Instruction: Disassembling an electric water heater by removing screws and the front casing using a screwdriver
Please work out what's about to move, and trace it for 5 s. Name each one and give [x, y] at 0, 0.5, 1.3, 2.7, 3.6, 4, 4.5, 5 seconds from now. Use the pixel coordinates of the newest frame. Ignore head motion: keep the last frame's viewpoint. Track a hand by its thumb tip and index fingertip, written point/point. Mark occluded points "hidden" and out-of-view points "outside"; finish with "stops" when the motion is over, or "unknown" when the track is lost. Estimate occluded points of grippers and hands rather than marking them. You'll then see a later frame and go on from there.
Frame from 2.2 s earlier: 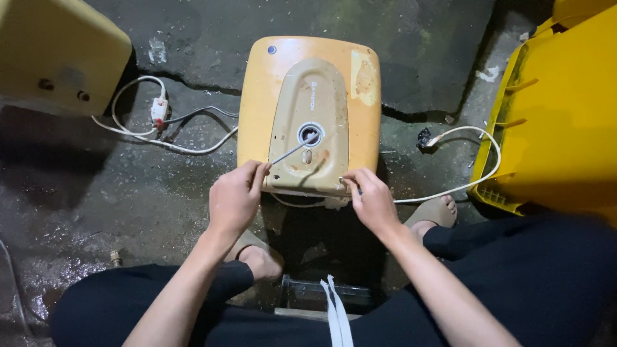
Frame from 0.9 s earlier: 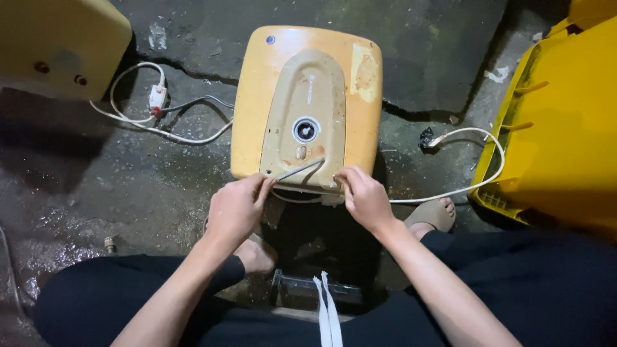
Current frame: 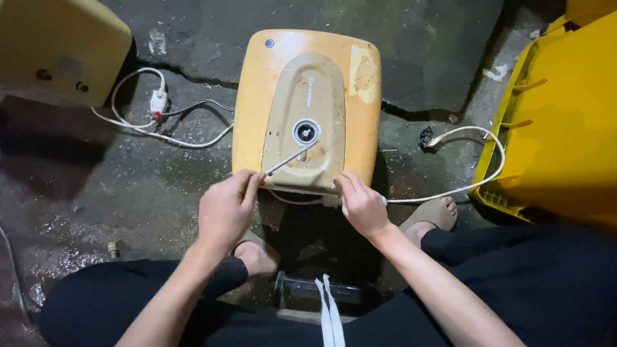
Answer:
metal screwdriver shaft: [287, 159] [323, 192] [327, 189] [288, 165] [350, 216] [351, 218] [355, 221] [358, 196]
white and black screwdriver handle: [382, 200] [353, 198] [354, 199] [385, 240] [381, 233] [380, 241] [388, 242] [382, 241]
left hand: [259, 176]/[261, 182] [313, 222]/[310, 226] [315, 224]/[311, 224] [306, 178]/[311, 178] [351, 245]/[354, 239] [345, 230]/[350, 228] [339, 230]/[344, 215] [340, 232]/[343, 220]
right hand: [343, 183]/[335, 174] [346, 182]/[340, 185] [339, 183]/[351, 196] [374, 193]/[370, 186] [352, 198]/[347, 194] [351, 217]/[347, 211] [368, 230]/[362, 212] [372, 185]/[362, 182]

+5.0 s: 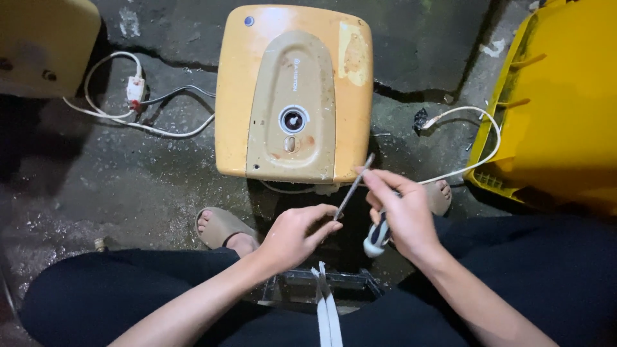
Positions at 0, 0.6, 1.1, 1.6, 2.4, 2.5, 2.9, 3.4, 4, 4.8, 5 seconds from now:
metal screwdriver shaft: [354, 187] [335, 204] [315, 233] [372, 195] [347, 192] [347, 193] [344, 193] [273, 217] [348, 177] [334, 194] [322, 196]
white and black screwdriver handle: [379, 234] [355, 247] [350, 271] [405, 243] [373, 217] [373, 218] [372, 220] [374, 216] [377, 211] [367, 238] [362, 239]
left hand: [335, 225]/[337, 212] [323, 189]/[334, 203] [303, 190]/[331, 199] [306, 198]/[317, 212] [309, 204]/[321, 220] [309, 204]/[322, 221] [305, 201]/[320, 218] [302, 233]/[311, 234] [287, 211]/[289, 194] [313, 200]/[314, 200] [311, 187]/[314, 185]
right hand: [368, 175]/[358, 172] [337, 185]/[327, 194] [314, 213]/[308, 230] [369, 186]/[363, 197] [356, 207]/[355, 201] [355, 210]/[355, 202] [353, 211]/[352, 203] [294, 236]/[283, 233] [354, 195]/[349, 184] [340, 207]/[332, 204] [331, 212]/[323, 205]

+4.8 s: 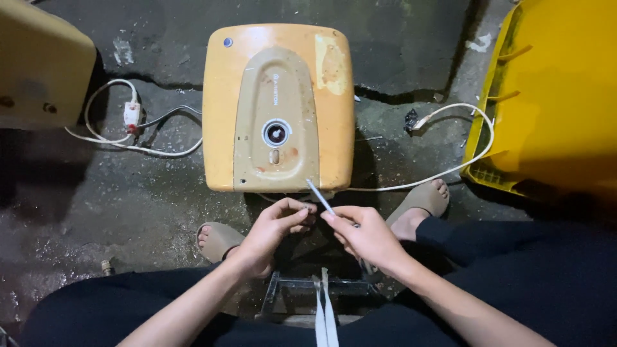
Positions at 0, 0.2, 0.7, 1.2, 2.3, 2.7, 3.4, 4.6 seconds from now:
metal screwdriver shaft: [325, 203] [313, 207] [248, 123] [268, 82] [274, 90] stops
white and black screwdriver handle: [362, 246] [357, 247] [357, 259] [360, 253] [352, 250] [350, 241] [346, 216] [339, 224]
left hand: [307, 211]/[309, 209] [303, 198]/[306, 195] [257, 85]/[252, 89] [273, 64]/[275, 59] [305, 219]/[308, 210] [310, 215]/[312, 209] [285, 183]/[286, 176] [282, 170]/[285, 164]
right hand: [333, 216]/[326, 213] [324, 222]/[316, 214] [341, 186]/[324, 209] [351, 184]/[331, 206] [317, 219]/[318, 211] [322, 211]/[321, 206] [328, 192]/[328, 187] [319, 192]/[324, 187]

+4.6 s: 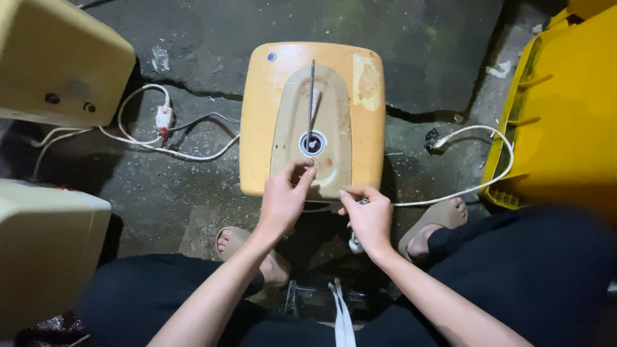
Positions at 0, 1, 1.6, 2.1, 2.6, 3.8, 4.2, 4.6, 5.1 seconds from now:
metal screwdriver shaft: [311, 101] [314, 83] [267, 134] [275, 135] [312, 151] [342, 182] [349, 181] [332, 165] [308, 151]
white and black screwdriver handle: [359, 227] [364, 209] [368, 216] [365, 205] [363, 212] [357, 221] [368, 217] [372, 215] [364, 210]
left hand: [311, 173]/[312, 167] [316, 102]/[324, 97] [268, 159]/[276, 149] [277, 165]/[285, 154] [302, 178]/[305, 167] [336, 198]/[334, 193] [347, 197]/[347, 194] [335, 178]/[333, 177] [308, 168]/[308, 173]
right hand: [342, 195]/[345, 192] [346, 196]/[354, 188] [351, 196]/[353, 193] [350, 198]/[349, 194] [347, 196]/[347, 196] [341, 210]/[340, 216] [348, 204]/[347, 210] stops

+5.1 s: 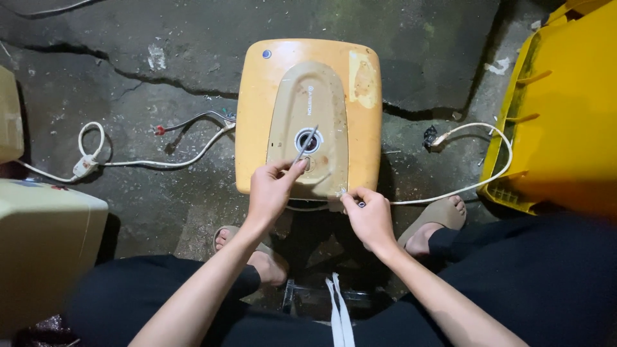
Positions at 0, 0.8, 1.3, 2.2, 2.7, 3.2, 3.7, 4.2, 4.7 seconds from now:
metal screwdriver shaft: [305, 147] [322, 183] [328, 190] [325, 190] [327, 187] [297, 144] [282, 134] [287, 137] [288, 138]
white and black screwdriver handle: [362, 206] [354, 203] [355, 205] [351, 207] [351, 205] [355, 206] [359, 201] [366, 242] [365, 240]
left hand: [305, 164]/[305, 169] [310, 195]/[314, 192] [313, 198]/[321, 191] [306, 193]/[316, 194] [302, 196]/[313, 197] [275, 171]/[285, 157] [269, 154]/[273, 144] [271, 156]/[277, 144] [272, 157]/[278, 146]

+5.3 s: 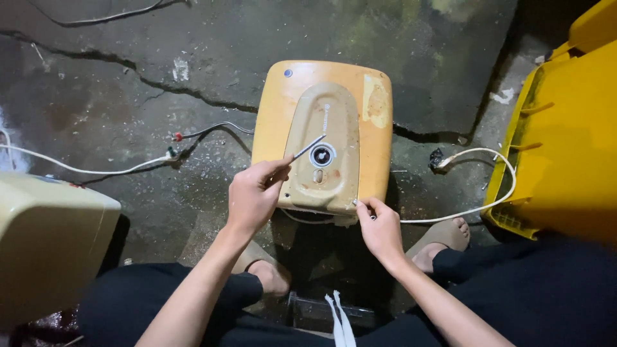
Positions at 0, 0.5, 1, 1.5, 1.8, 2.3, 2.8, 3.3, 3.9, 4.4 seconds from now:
metal screwdriver shaft: [302, 151] [305, 167] [317, 171] [308, 170] [310, 171] [313, 172] [315, 189] [302, 184] [294, 179] [299, 179]
white and black screwdriver handle: [373, 218] [402, 235] [409, 208] [410, 217] [405, 212] [400, 223] [395, 234] [390, 245] [391, 244] hidden
left hand: [285, 171]/[291, 160] [294, 180]/[298, 170] [302, 184]/[306, 173] [294, 181]/[298, 173] [297, 182]/[300, 174] [300, 183]/[304, 175] [300, 197]/[304, 192] [289, 192]/[283, 196] [280, 184]/[276, 188] [284, 192]/[280, 197]
right hand: [360, 205]/[356, 208] [353, 202]/[352, 201] [357, 203]/[348, 194] [357, 202]/[351, 200] [354, 206]/[347, 198] [356, 198]/[356, 203] stops

